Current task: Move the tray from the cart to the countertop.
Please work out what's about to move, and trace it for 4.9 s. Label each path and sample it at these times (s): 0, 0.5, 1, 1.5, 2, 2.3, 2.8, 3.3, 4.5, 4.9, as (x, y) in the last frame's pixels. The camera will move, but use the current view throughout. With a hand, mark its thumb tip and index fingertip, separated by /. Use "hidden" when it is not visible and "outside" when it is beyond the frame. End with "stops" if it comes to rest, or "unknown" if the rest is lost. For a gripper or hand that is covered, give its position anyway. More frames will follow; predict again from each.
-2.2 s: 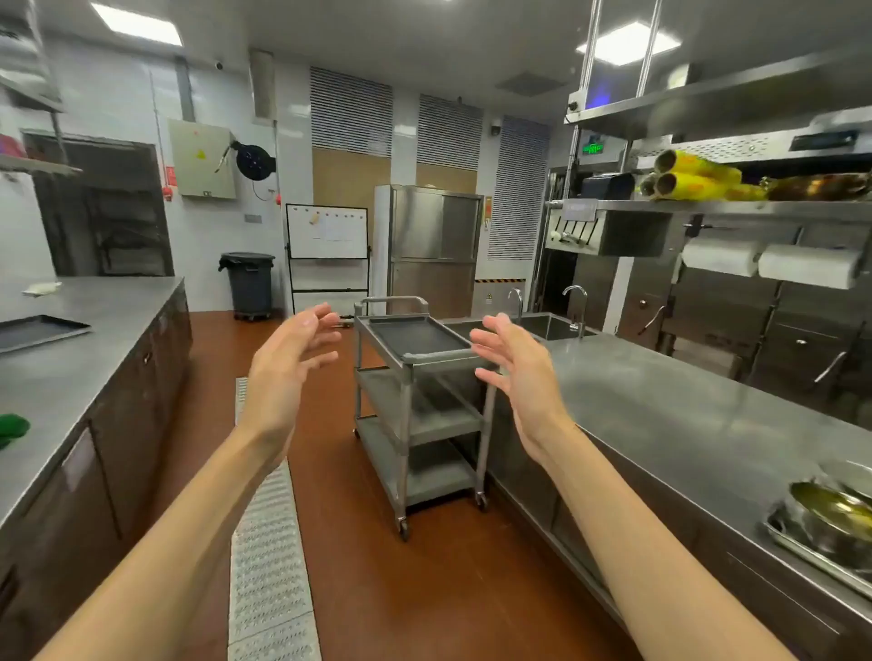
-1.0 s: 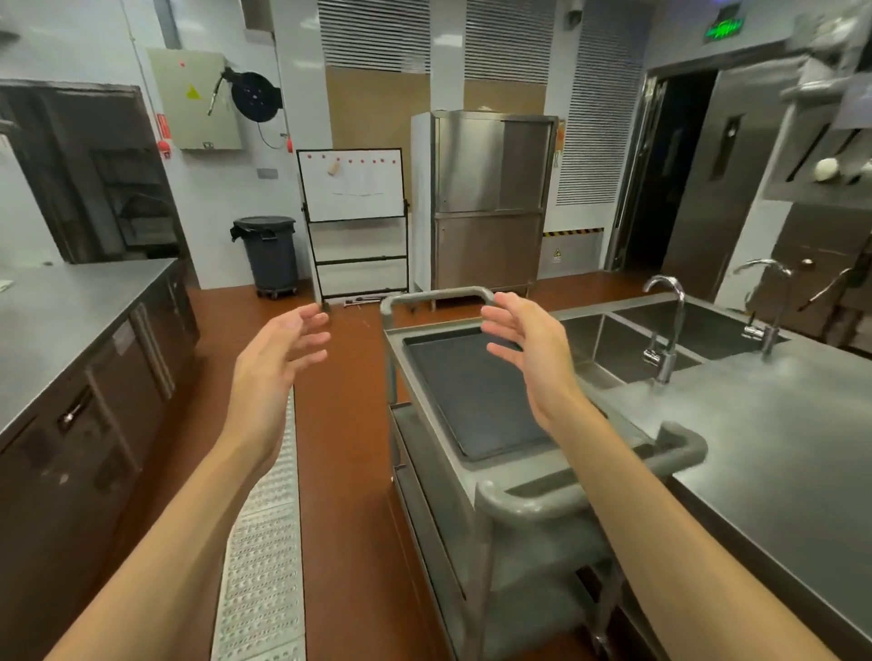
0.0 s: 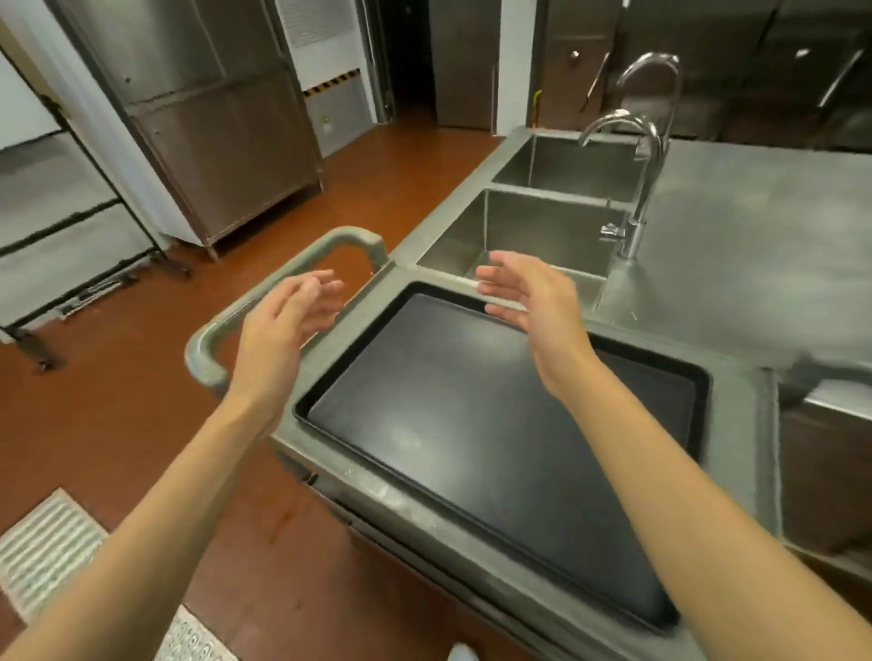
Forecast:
black baking tray: (497, 423) (497, 423) (495, 403) (492, 404) (490, 393) (494, 381) (699, 338) outside outside outside
left hand: (313, 281)/(340, 276) (411, 361)/(413, 365) (374, 478)/(385, 463) (369, 470)/(378, 448) (352, 424)/(379, 410) (350, 398)/(373, 385) (469, 336)/(497, 328) outside outside outside
right hand: (503, 261)/(486, 262) (510, 388)/(505, 381) (495, 535)/(503, 523) (496, 539)/(500, 533) (537, 556)/(531, 482) (540, 533)/(532, 471) (833, 639)/(802, 557) unknown

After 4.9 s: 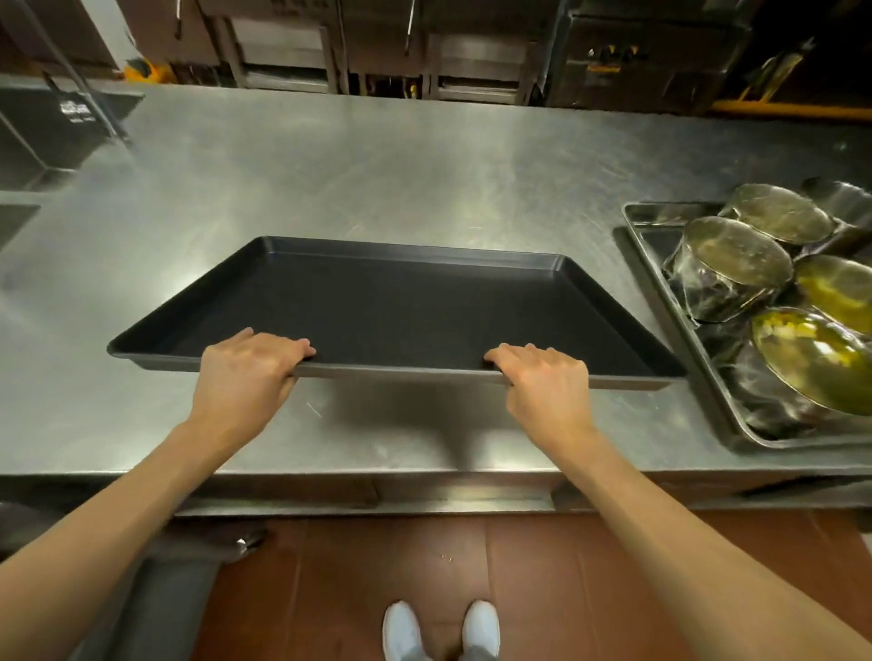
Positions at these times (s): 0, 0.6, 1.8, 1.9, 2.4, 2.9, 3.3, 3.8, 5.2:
black baking tray: (405, 311) (390, 324) (402, 311) stops
left hand: (291, 367)/(304, 349) (292, 388)/(303, 364) (125, 294)/(183, 270) outside/(16, 308) unknown
right hand: (522, 390)/(498, 369) (496, 387)/(468, 365) (433, 268)/(405, 255) (388, 281)/(346, 257) unknown

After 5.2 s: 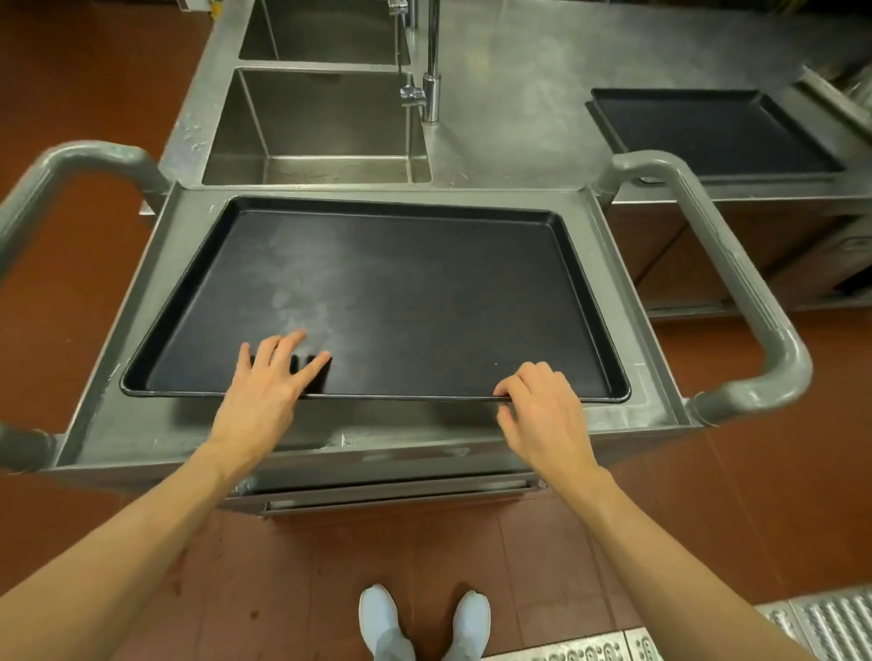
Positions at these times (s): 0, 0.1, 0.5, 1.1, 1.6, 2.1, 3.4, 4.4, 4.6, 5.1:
black baking tray: (386, 296) (385, 300) (378, 292) (486, 184) (754, 93) (850, 91) (736, 120) (700, 137) (701, 138) (707, 134)
left hand: (251, 418)/(305, 360) (246, 422)/(307, 367) (237, 377)/(305, 325) (372, 227)/(411, 211) (740, 105)/(783, 102) outside (768, 121)/(772, 116) (702, 165)/(715, 146) (730, 160)/(705, 158) (724, 160)/(701, 160)
right hand: (508, 408)/(505, 394) (504, 417)/(499, 375) (528, 396)/(497, 333) (680, 298)/(668, 226) outside outside (859, 137)/(842, 123) (794, 176)/(785, 152) (785, 185)/(778, 159) (799, 159)/(785, 164)

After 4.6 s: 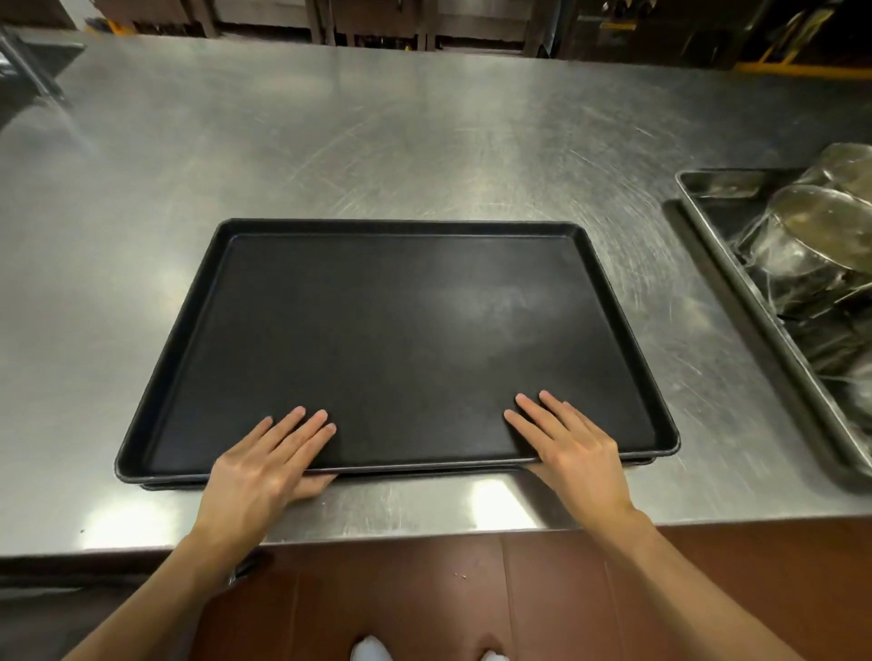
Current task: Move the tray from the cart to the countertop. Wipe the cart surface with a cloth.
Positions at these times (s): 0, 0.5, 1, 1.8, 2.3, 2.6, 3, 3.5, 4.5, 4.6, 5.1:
black baking tray: (399, 341) (396, 341) (417, 317) stops
left hand: (332, 465)/(324, 427) (327, 459)/(317, 430) (303, 417)/(308, 398) unknown
right hand: (530, 471)/(515, 419) (529, 447)/(535, 424) (518, 411)/(522, 393) unknown

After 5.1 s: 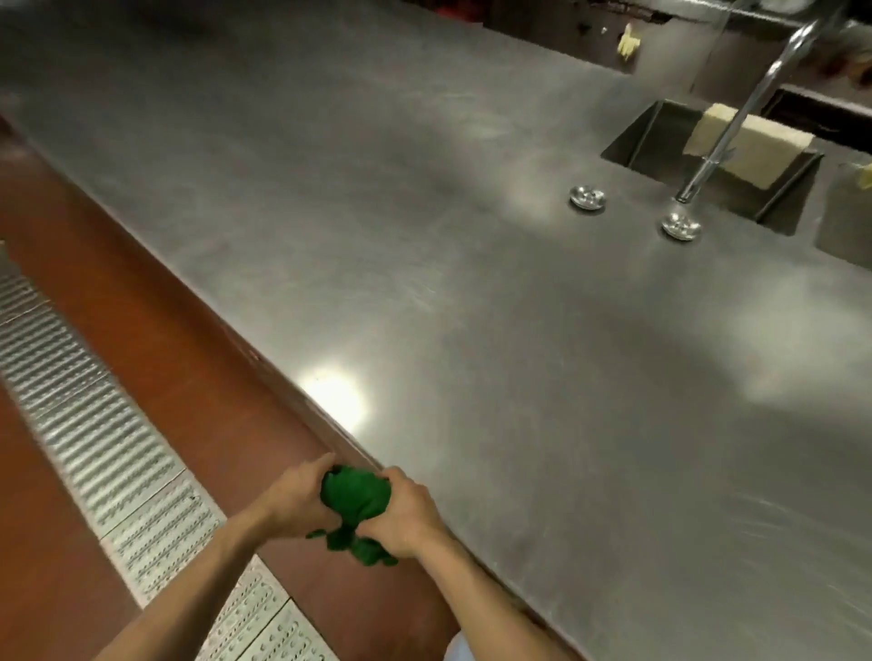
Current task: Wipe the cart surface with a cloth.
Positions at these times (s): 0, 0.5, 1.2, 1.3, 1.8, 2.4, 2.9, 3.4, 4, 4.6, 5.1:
green cloth: (356, 507) outside hidden hidden hidden hidden hidden hidden hidden hidden hidden
left hand: (333, 523)/(347, 478) outside unknown
right hand: (359, 531)/(371, 481) outside unknown

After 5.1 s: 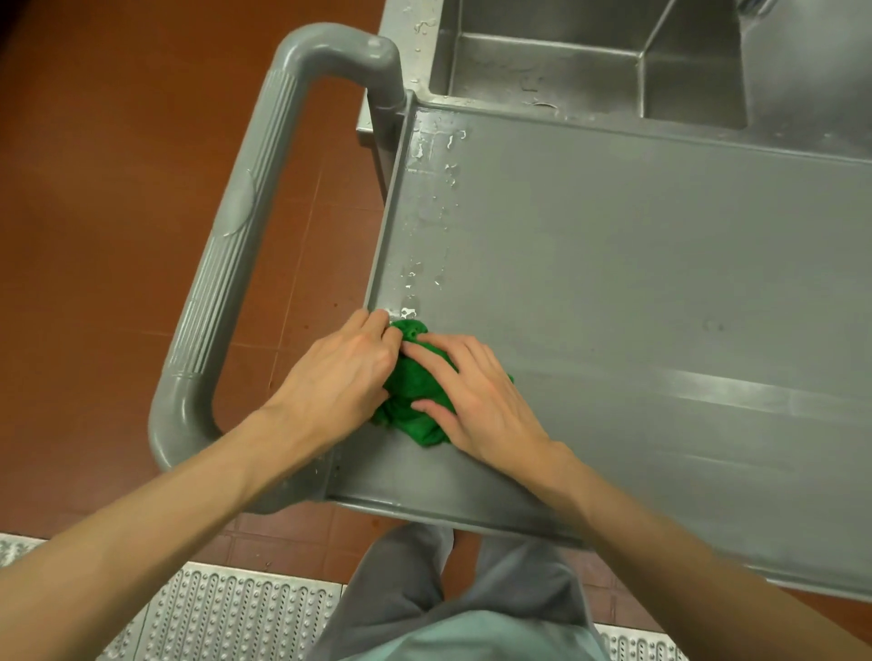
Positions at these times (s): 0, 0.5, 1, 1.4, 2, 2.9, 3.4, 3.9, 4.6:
green cloth: (420, 382) (437, 241) (456, 124) (469, 122) (635, 146) (707, 154) (720, 156) outside outside
left hand: (373, 390)/(387, 354) (404, 247)/(410, 202) (424, 115)/(433, 77) (439, 118)/(457, 77) (605, 135)/(636, 93) (683, 147)/(713, 103) (689, 147)/(723, 107) (851, 163)/outside outside
right hand: (416, 398)/(412, 341) (440, 255)/(439, 202) (461, 136)/(467, 86) (474, 129)/(479, 85) (637, 154)/(651, 109) (706, 157)/(722, 121) (725, 158)/(743, 119) outside outside

